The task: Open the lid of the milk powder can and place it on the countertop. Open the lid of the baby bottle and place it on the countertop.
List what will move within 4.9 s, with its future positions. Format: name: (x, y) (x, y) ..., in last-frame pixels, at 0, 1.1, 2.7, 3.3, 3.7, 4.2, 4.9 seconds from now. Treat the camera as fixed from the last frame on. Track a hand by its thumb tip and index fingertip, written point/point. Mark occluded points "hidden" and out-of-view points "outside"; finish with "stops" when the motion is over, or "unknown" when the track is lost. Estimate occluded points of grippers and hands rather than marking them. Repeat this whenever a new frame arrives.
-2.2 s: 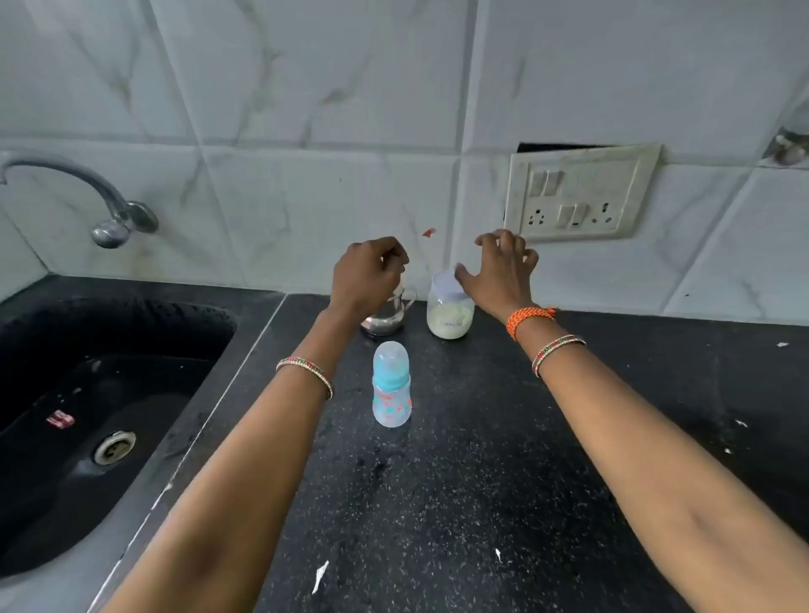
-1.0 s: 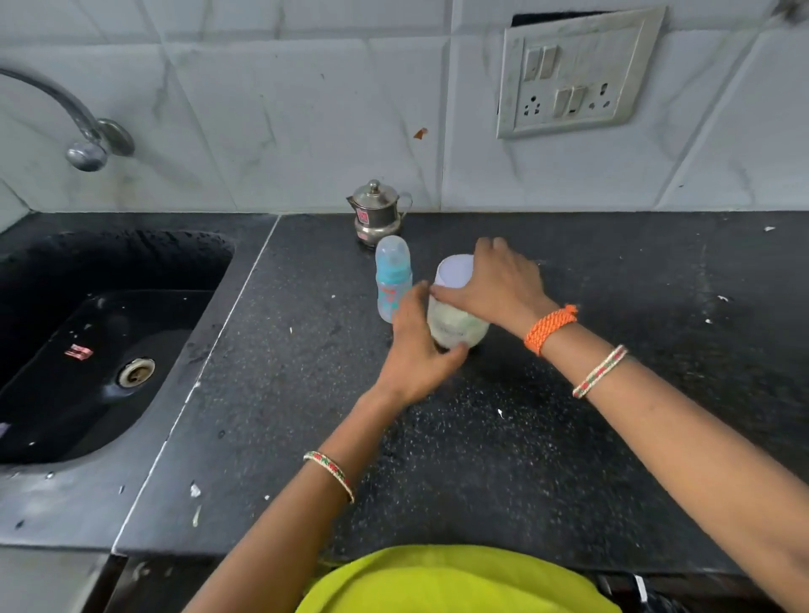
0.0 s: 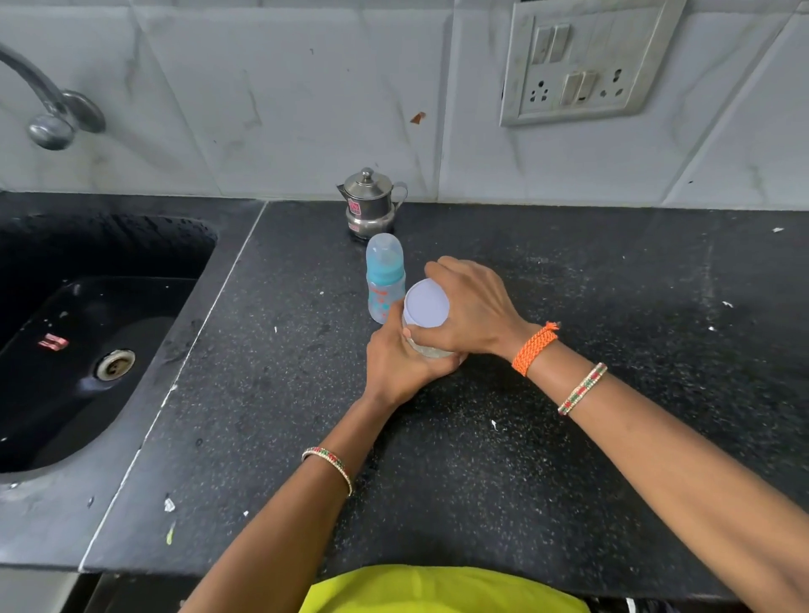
clear milk powder jar: (432, 341) (446, 361) (446, 345) (458, 324) (466, 285) (458, 271) (458, 271)
lavender round jar lid: (427, 303) (437, 320) (439, 308) (448, 291) (464, 244) (503, 319) (457, 363)
left hand: (465, 351)/(421, 295) (460, 355)/(437, 310) (467, 352)/(432, 305) (481, 344)/(432, 282) (478, 304)/(434, 252) (425, 341)/(420, 316) (390, 347)/(372, 323)
right hand: (403, 328)/(437, 292) (415, 344)/(438, 307) (416, 321)/(450, 297) (428, 310)/(437, 266) (448, 275)/(443, 224) (462, 305)/(501, 276) (449, 361)/(464, 343)

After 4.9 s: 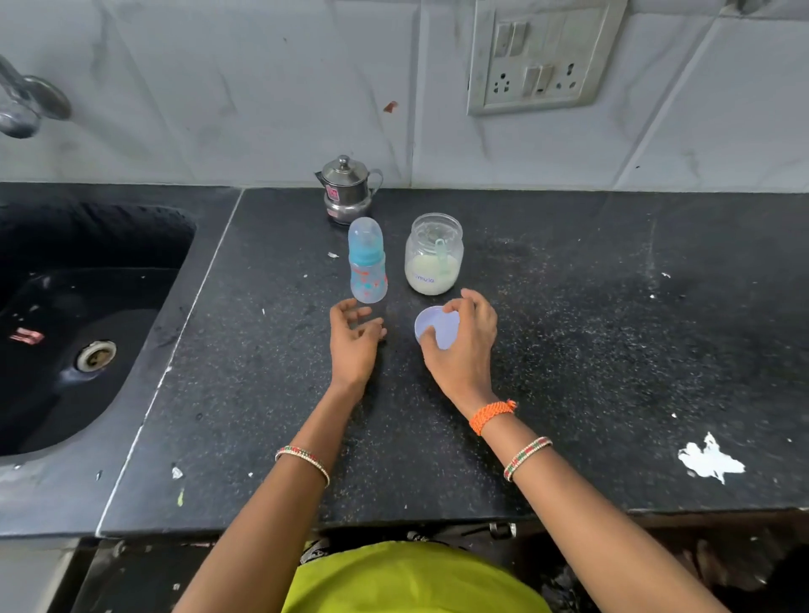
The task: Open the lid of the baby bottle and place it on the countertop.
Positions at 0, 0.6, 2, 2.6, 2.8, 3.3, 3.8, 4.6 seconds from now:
printed baby bottle: (368, 278) (353, 288) (281, 330) (298, 299) (305, 292) (340, 275) (330, 279) (346, 278)
clear bottle cap: (365, 234) (345, 239) (336, 256) (357, 280) stops
teal ring with nipple: (367, 254) hidden (302, 284) (294, 251) (308, 251) (347, 246) (355, 238) (361, 253)
left hand: (375, 323)/(357, 302) (346, 295)/(307, 256) (294, 296)/(332, 300) (308, 278)/(302, 271) (325, 275)/(306, 268) (338, 285)/(312, 254) (356, 279)/(340, 264) (358, 284)/(319, 210)
right hand: (429, 332)/(442, 316) (324, 247)/(361, 238) (332, 284)/(305, 246) (361, 290)/(349, 259) (344, 269)/(350, 243) (314, 235)/(330, 260) (328, 233)/(346, 249) (329, 239)/(335, 266)

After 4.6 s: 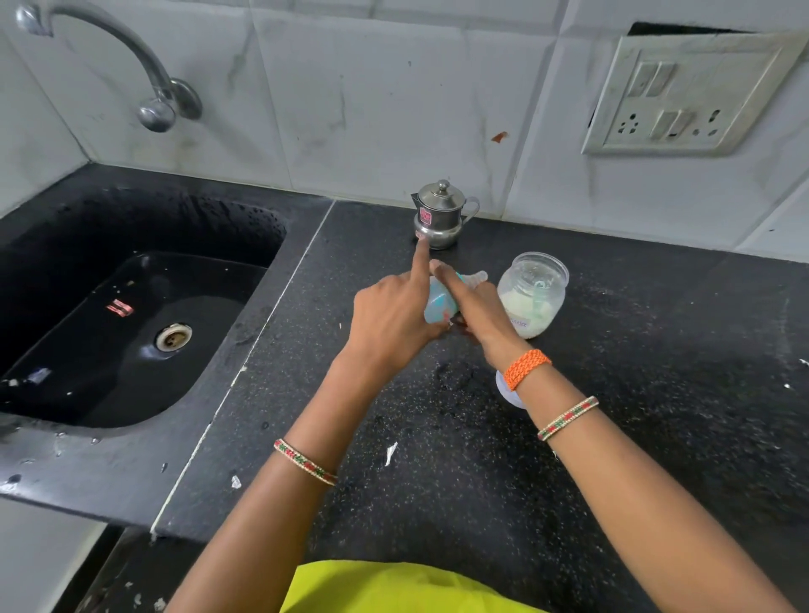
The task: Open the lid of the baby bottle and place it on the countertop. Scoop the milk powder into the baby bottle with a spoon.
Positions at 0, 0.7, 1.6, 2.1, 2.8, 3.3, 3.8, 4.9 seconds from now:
printed baby bottle: (436, 307) (423, 359) (432, 331) (392, 331) (391, 338) stops
teal ring with nipple: (460, 284) (451, 273) (462, 260) (456, 346) (457, 363) stops
left hand: (451, 317)/(425, 233) (449, 372)/(489, 376) (461, 357)/(467, 339) (421, 346)/(389, 319) (481, 282)/(483, 253) (487, 303)/(495, 268) (484, 313)/(495, 278) (487, 314)/(498, 279)
right hand: (429, 264)/(428, 293) (413, 287)/(424, 293) (450, 285)/(445, 259) (436, 368)/(464, 332) (564, 263)/(555, 257) (538, 271)/(537, 269) (551, 262)/(551, 264) (553, 258)/(551, 261)

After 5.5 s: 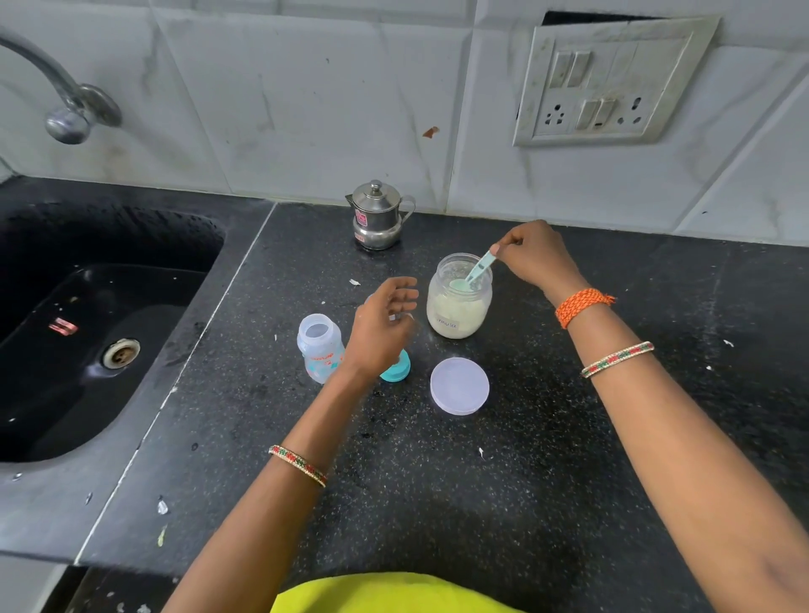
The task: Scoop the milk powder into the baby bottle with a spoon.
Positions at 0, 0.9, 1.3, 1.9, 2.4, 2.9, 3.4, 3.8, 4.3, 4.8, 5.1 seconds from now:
mint green measuring spoon: (478, 269) (344, 283) (329, 304) (321, 327) (321, 333) (322, 330) (328, 324) (401, 263) (468, 276) (465, 291) (462, 301)
left hand: (404, 321)/(415, 284) (307, 358)/(255, 308) (337, 371)/(310, 325) (334, 368)/(316, 335) (336, 368)/(318, 337) (336, 367)/(315, 335) (337, 368)/(317, 338) (332, 354)/(275, 302) (426, 277)/(430, 252) (430, 281)/(434, 267) (433, 270)/(436, 251)
right hand: (491, 245)/(492, 258) (363, 258)/(365, 272) (341, 274)/(341, 277) (338, 320)/(326, 315) (344, 336)/(330, 332) (346, 329)/(333, 326) (350, 324)/(334, 324) (430, 248)/(434, 249) (481, 258)/(478, 257) (477, 274)/(471, 281) (471, 271)/(467, 277)

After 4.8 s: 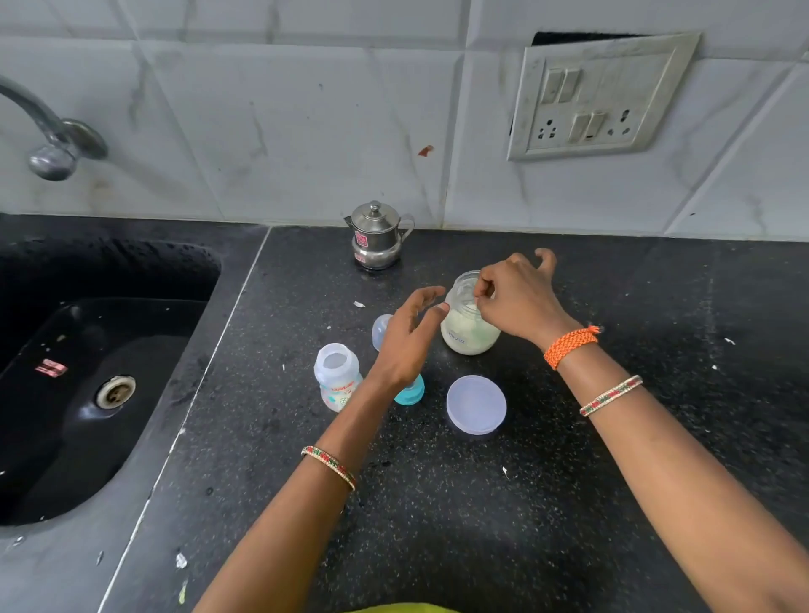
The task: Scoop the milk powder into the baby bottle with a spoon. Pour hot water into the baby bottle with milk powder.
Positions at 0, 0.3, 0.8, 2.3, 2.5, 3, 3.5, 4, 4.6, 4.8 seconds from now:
small steel kettle: (375, 235) (375, 235) (375, 235) (392, 304) (395, 340) (392, 351) (390, 348) (389, 339) (395, 346) (394, 345)
left hand: (443, 302)/(444, 287) (446, 292)/(446, 272) (342, 220)/(352, 205) (367, 413)/(322, 345) (368, 398)/(347, 360) (361, 400)/(344, 359) (361, 402)/(342, 360) (366, 405)/(338, 355) (354, 409)/(319, 345) (353, 412)/(318, 341)
right hand: (487, 291)/(481, 298) (480, 289)/(476, 295) (429, 225)/(430, 214) (413, 296)/(460, 287) (404, 332)/(448, 310) (389, 351)/(418, 318) (385, 349)/(407, 311) (385, 340)/(406, 301) (394, 342)/(414, 309) (394, 338)/(417, 308)

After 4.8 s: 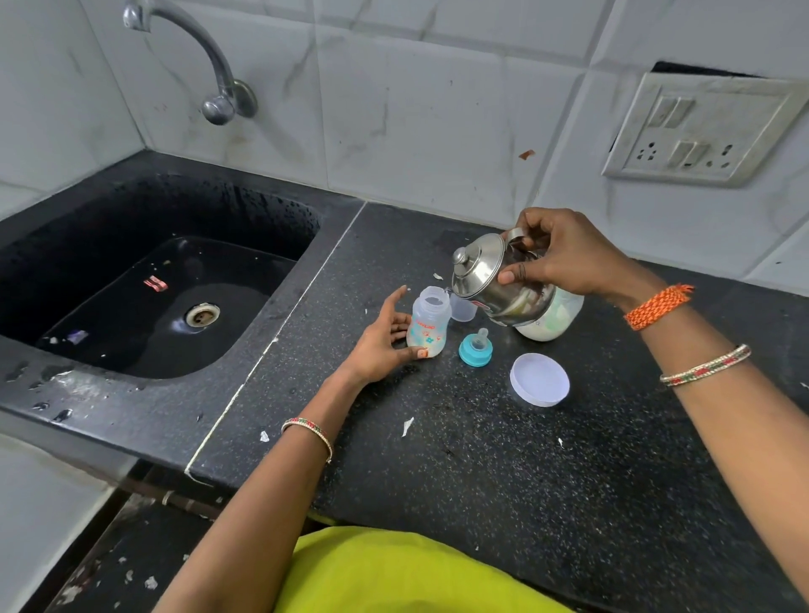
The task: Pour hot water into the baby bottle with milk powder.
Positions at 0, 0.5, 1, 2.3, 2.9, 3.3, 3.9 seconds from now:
small steel kettle: (501, 279) (501, 275) (495, 277) (493, 283) (491, 285) (486, 282) (483, 273)
left hand: (425, 358)/(406, 291) (401, 351)/(397, 290) (397, 341)/(402, 311) (409, 338)/(412, 318) stops
right hand: (496, 279)/(526, 253) (498, 279)/(523, 253) (493, 270)/(527, 249) (485, 248)/(505, 247) (480, 255)/(502, 249) (479, 259)/(500, 251) (477, 256)/(494, 245)

